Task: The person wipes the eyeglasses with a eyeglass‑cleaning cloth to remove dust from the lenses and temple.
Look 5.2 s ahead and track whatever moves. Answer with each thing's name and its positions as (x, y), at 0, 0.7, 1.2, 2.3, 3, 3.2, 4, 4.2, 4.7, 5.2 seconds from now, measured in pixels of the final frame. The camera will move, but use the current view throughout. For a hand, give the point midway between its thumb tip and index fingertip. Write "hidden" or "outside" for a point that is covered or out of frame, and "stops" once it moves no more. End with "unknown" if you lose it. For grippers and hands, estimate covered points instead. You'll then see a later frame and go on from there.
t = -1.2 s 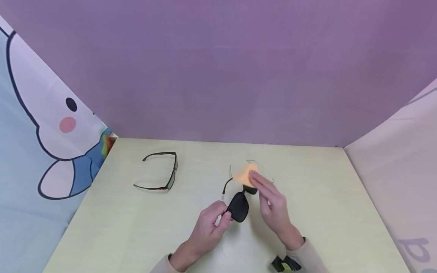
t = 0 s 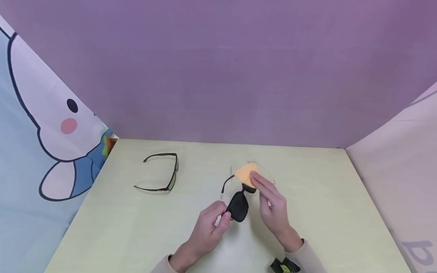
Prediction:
black sunglasses: (240, 196) (240, 196) (240, 196) (241, 196) (242, 197) (241, 199) (229, 181) (224, 183) (220, 186) (222, 186)
orange cleaning cloth: (247, 175) (249, 175) (249, 178) (248, 174) (247, 173) (243, 178) (238, 207) (231, 214) (225, 212) (224, 214)
left hand: (229, 217) (228, 217) (228, 219) (230, 220) (231, 220) (230, 219) (223, 199) stops
right hand: (255, 186) (256, 186) (256, 188) (255, 185) (255, 181) (251, 186) (245, 215) (238, 218) (228, 209) (227, 211)

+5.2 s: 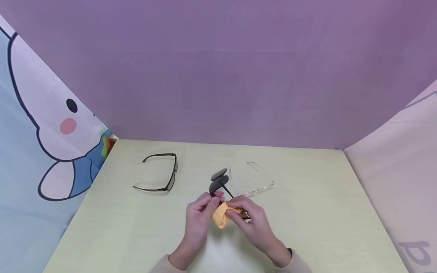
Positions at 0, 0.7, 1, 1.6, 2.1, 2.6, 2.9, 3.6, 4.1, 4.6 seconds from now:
black sunglasses: (221, 186) (217, 181) (221, 185) (221, 188) (212, 182) (220, 183) (222, 185) (220, 187) (217, 185) (230, 199)
orange cleaning cloth: (223, 214) (225, 217) (224, 213) (224, 217) (229, 219) (228, 220) (223, 218) (224, 222) (231, 214) (233, 202)
left hand: (219, 198) (216, 198) (220, 201) (220, 206) (210, 194) (215, 196) (220, 203) (216, 199) (213, 196) (218, 201)
right hand: (226, 210) (228, 214) (227, 211) (227, 214) (231, 216) (230, 217) (226, 215) (226, 218) (231, 211) (235, 196)

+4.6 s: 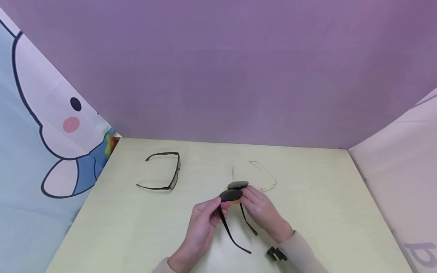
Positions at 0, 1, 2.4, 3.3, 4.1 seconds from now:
black sunglasses: (234, 199) (229, 200) (230, 199) (224, 187) (231, 189)
orange cleaning cloth: (236, 202) (229, 205) (231, 209) (242, 191) (237, 202)
left hand: (221, 201) (218, 202) (216, 204) (206, 199) (214, 213)
right hand: (238, 196) (234, 202) (234, 204) (247, 189) (239, 191)

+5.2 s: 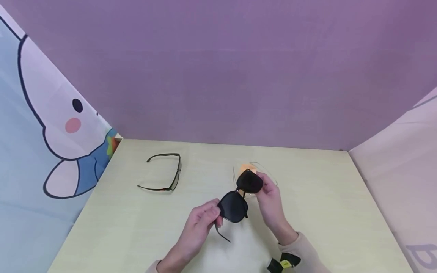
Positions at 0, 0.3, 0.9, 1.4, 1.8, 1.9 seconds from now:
black sunglasses: hidden (235, 195) (230, 185) (217, 166) (219, 172) (217, 173)
orange cleaning cloth: hidden (235, 205) (244, 205) (256, 202) stops

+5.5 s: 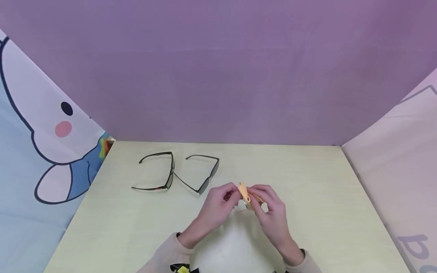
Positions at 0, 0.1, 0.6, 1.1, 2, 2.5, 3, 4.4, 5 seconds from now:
orange cleaning cloth: (246, 194) (247, 194) (245, 191) (243, 189) (242, 189) (242, 188) (240, 187) (243, 190) (241, 191)
thin wire-frame clear eyeglasses: (244, 202) (243, 201) (242, 199) (242, 201) (241, 201) (241, 199) (238, 196) (236, 196) (238, 199)
left hand: (241, 195) (240, 195) (241, 195) (242, 194) (237, 190) (236, 189) (233, 187) stops

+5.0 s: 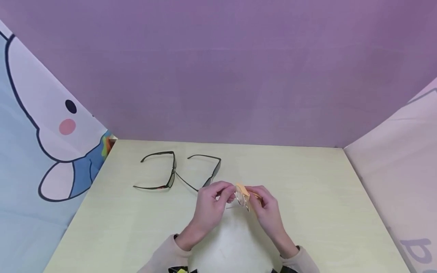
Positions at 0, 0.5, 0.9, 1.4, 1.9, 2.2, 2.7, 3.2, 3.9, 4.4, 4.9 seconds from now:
thin wire-frame clear eyeglasses: (240, 199) (241, 201) (236, 195) (236, 195) (235, 196) (235, 195) (236, 197) (234, 196) (232, 195) (233, 195) (232, 203)
left hand: (234, 190) (234, 188) (229, 184) (228, 184) (228, 185) (227, 184) (227, 185) (227, 184) (224, 183) (225, 184) (231, 204)

